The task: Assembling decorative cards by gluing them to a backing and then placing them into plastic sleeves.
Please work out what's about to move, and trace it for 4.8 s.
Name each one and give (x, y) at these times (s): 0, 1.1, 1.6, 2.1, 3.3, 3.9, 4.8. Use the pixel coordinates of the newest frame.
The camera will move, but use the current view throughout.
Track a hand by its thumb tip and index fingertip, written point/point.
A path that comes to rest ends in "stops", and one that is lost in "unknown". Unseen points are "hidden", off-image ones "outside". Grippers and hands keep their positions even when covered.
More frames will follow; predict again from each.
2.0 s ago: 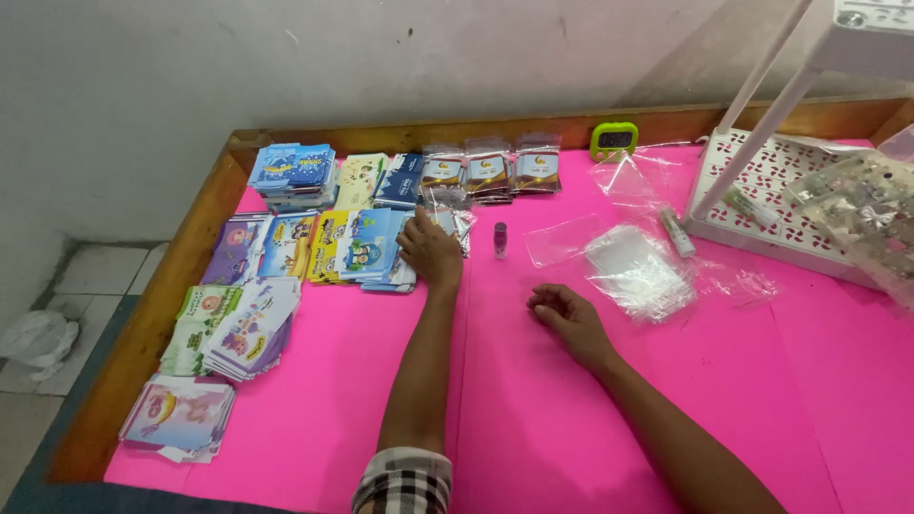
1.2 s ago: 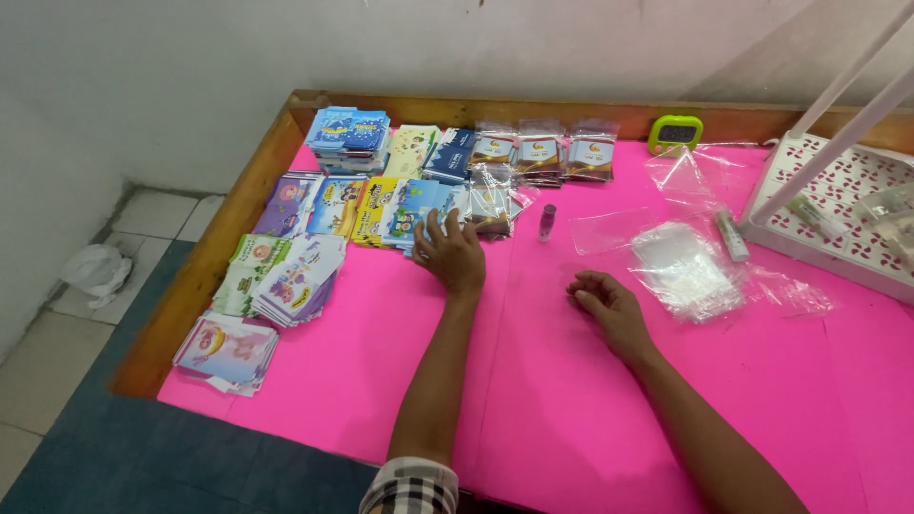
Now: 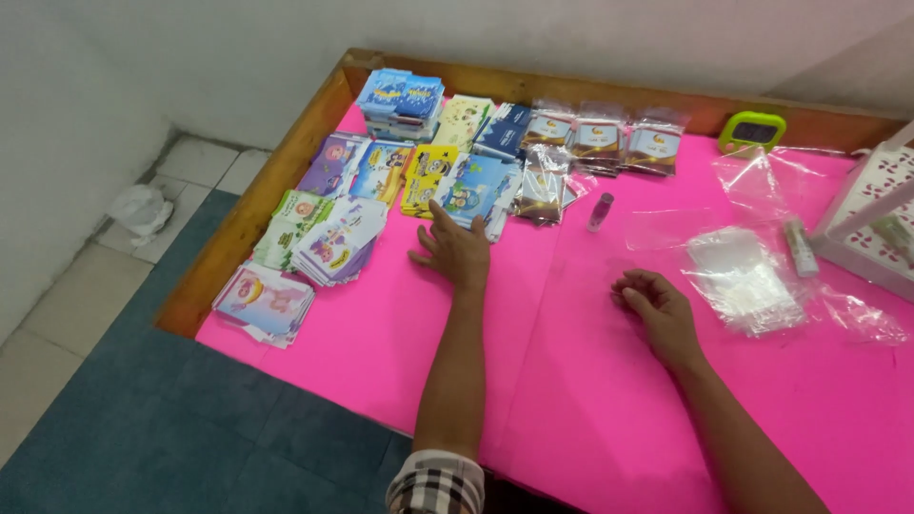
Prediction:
sleeved brown and white card: (541, 188) (541, 188) (541, 188) (541, 188) (541, 188) (541, 188) (563, 189)
left hand: (478, 222)/(429, 205) (449, 213)/(440, 236) (454, 197)/(458, 211) (482, 183)/(466, 199) (465, 217)/(436, 196) (496, 202)/(485, 196) (573, 211)/(551, 168)

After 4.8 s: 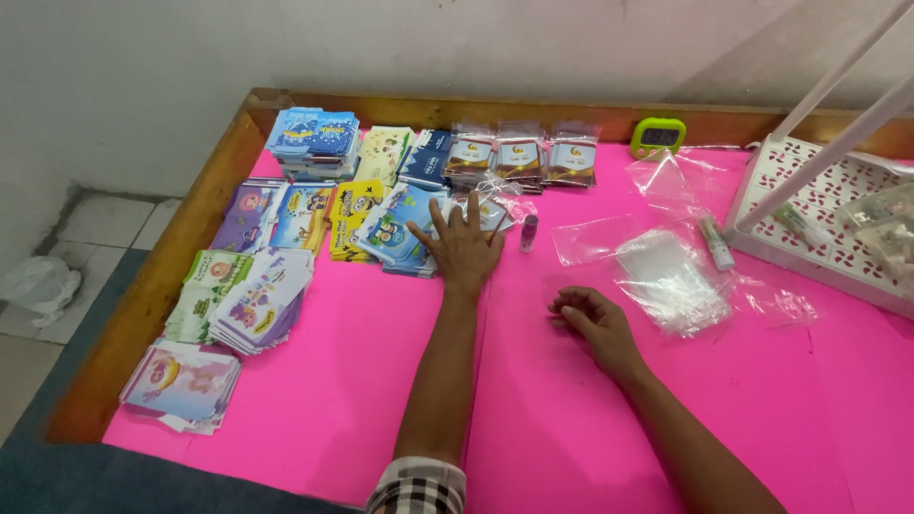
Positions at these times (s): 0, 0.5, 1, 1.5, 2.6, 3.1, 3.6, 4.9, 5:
purple and white glue stick: (528, 233) (528, 233) (528, 233) (528, 233) (528, 233) (581, 255) (632, 230) (530, 233) (532, 237)
blue cartoon card with white back: hidden hidden hidden hidden (402, 212) (532, 254) (544, 295) stops
left hand: (501, 234)/(472, 195) (499, 221)/(454, 198) (490, 230)/(463, 205) (497, 236)/(469, 202) (423, 233)/(421, 224) (518, 240)/(516, 228) (516, 243)/(523, 230) (520, 303)/(525, 235) (532, 289)/(529, 242)
right hand: (560, 312)/(555, 294) (562, 313)/(557, 293) (563, 312)/(562, 287) (556, 283)/(555, 257) (576, 286)/(581, 257) (569, 273)/(566, 260) (618, 257)/(650, 230) (548, 275)/(574, 236) (545, 281)/(575, 239)

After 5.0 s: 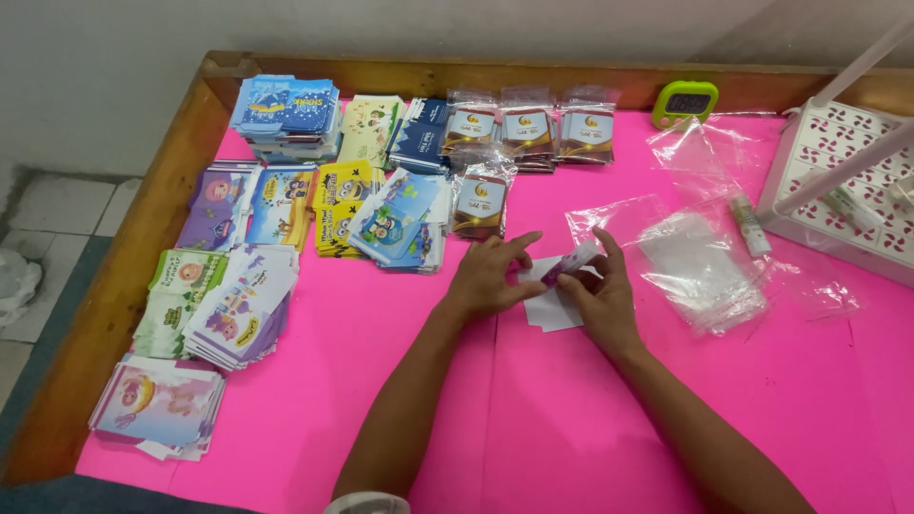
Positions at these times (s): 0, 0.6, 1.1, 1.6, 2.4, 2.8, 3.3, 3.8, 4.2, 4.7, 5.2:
purple and white glue stick: (571, 263) (506, 241) (523, 253) (542, 284) (536, 269) (532, 247) (584, 300) (585, 310) (564, 309) (546, 308) (547, 220)
blue cartoon card with white back: (558, 296) (555, 295) (559, 291) (564, 289) stops
left hand: (546, 288)/(542, 235) (518, 264)/(512, 242) (527, 274)/(535, 251) (537, 296)/(549, 278) (531, 279)/(544, 259) (531, 261)/(536, 235) (580, 311)/(598, 281) (580, 315)/(609, 293) (556, 316)/(587, 294) (540, 321)/(560, 298) (549, 235)/(533, 196)
right hand: (561, 281)/(595, 232) (571, 274)/(568, 252) (558, 288)/(559, 254) (556, 287)/(559, 265) (571, 294)/(567, 270) (599, 283)/(572, 263) (593, 284)/(576, 266) (594, 283)/(576, 270) (590, 283)/(575, 269) (587, 288)/(582, 283) (568, 327)/(565, 281)

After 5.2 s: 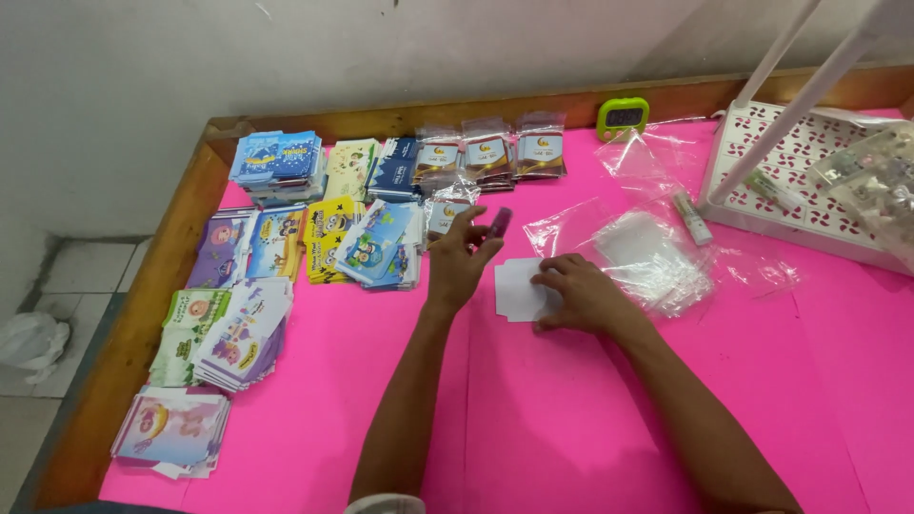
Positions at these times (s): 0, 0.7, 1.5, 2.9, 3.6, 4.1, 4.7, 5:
purple and white glue stick: (497, 227) (510, 227) (536, 240) stops
left hand: (504, 241)/(487, 209) (513, 241)/(488, 199) (528, 307)/(506, 289) (498, 287)/(489, 244) (489, 275)/(482, 229) (506, 304)/(507, 252) (511, 316)/(513, 253) (512, 314)/(508, 259)
right hand: (539, 326)/(533, 284) (538, 311)/(537, 308) (538, 311)/(540, 307) (537, 320)/(518, 295) (529, 320)/(521, 316) (526, 315)/(521, 300) (524, 315)/(522, 308) (530, 309)/(524, 302)

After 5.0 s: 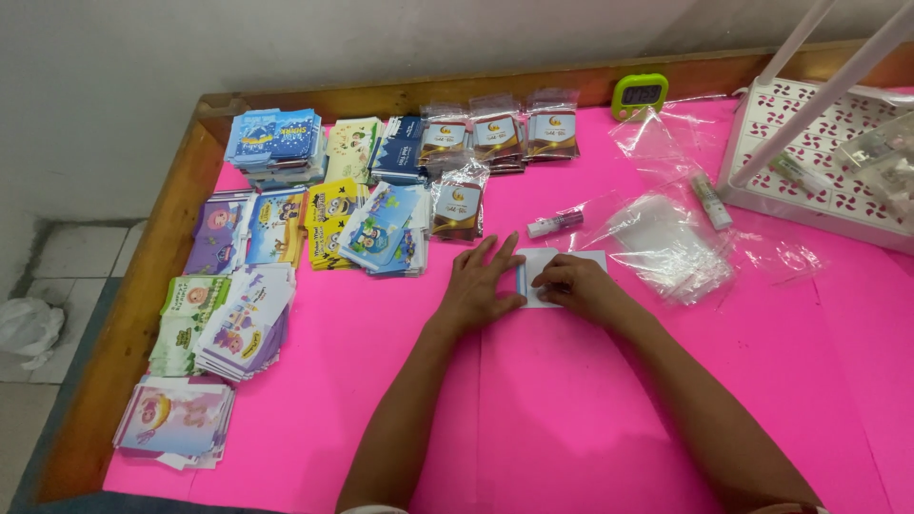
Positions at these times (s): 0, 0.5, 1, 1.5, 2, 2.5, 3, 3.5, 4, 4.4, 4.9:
blue cartoon card with white back: (557, 276) (561, 283) (549, 283) (538, 282) (537, 283) (539, 281) (542, 286) (545, 288) (542, 295) (538, 303) (522, 270)
left hand: (524, 300)/(521, 244) (514, 301)/(526, 264) (513, 303)/(526, 284) (509, 303)/(524, 245) (517, 299)/(524, 255) (516, 299)/(523, 244) (515, 298)/(526, 249) (516, 299)/(524, 250) (512, 297)/(524, 250) (513, 269)/(519, 247) (527, 283)/(502, 222)
right hand: (542, 295)/(536, 288) (584, 267)/(571, 251) (576, 246)/(581, 205) (552, 283)/(540, 273) (544, 293)/(538, 270) (546, 298)/(543, 256) (548, 321)/(544, 262) (541, 312)/(539, 250) (552, 278)/(548, 231) (564, 280)/(553, 276) (579, 248)/(565, 239)

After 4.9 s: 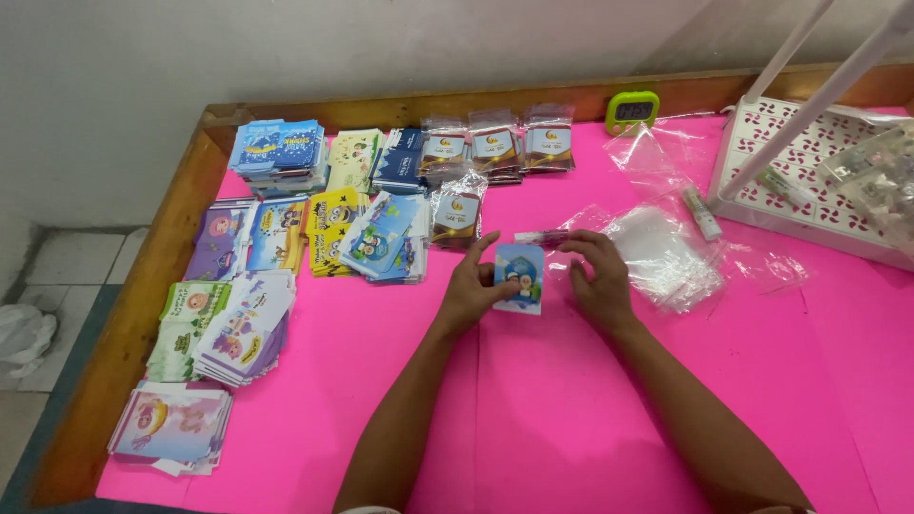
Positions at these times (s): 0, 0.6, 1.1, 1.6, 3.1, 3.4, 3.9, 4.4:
blue cartoon card with white back: (518, 278) (498, 263) (511, 272) (501, 269) (496, 242) (510, 246) (507, 242) (509, 257)
clear plastic sleeve: (578, 230) (568, 252) (530, 287) (533, 284) (517, 311) (515, 317) (518, 310) (528, 312)
left hand: (523, 291)/(499, 232) (502, 270)/(509, 256) (521, 276)/(524, 275) (510, 268)/(506, 273) (490, 256)/(496, 230) (507, 272)/(508, 236) (512, 275)/(504, 231) (517, 281)/(511, 249)
right hand: (574, 258)/(560, 248) (554, 274)/(561, 273) (523, 295)/(525, 291) (556, 288)/(556, 235) (545, 287)/(541, 282) (537, 287)/(542, 284) (530, 288)/(535, 271) (532, 288)/(533, 269)

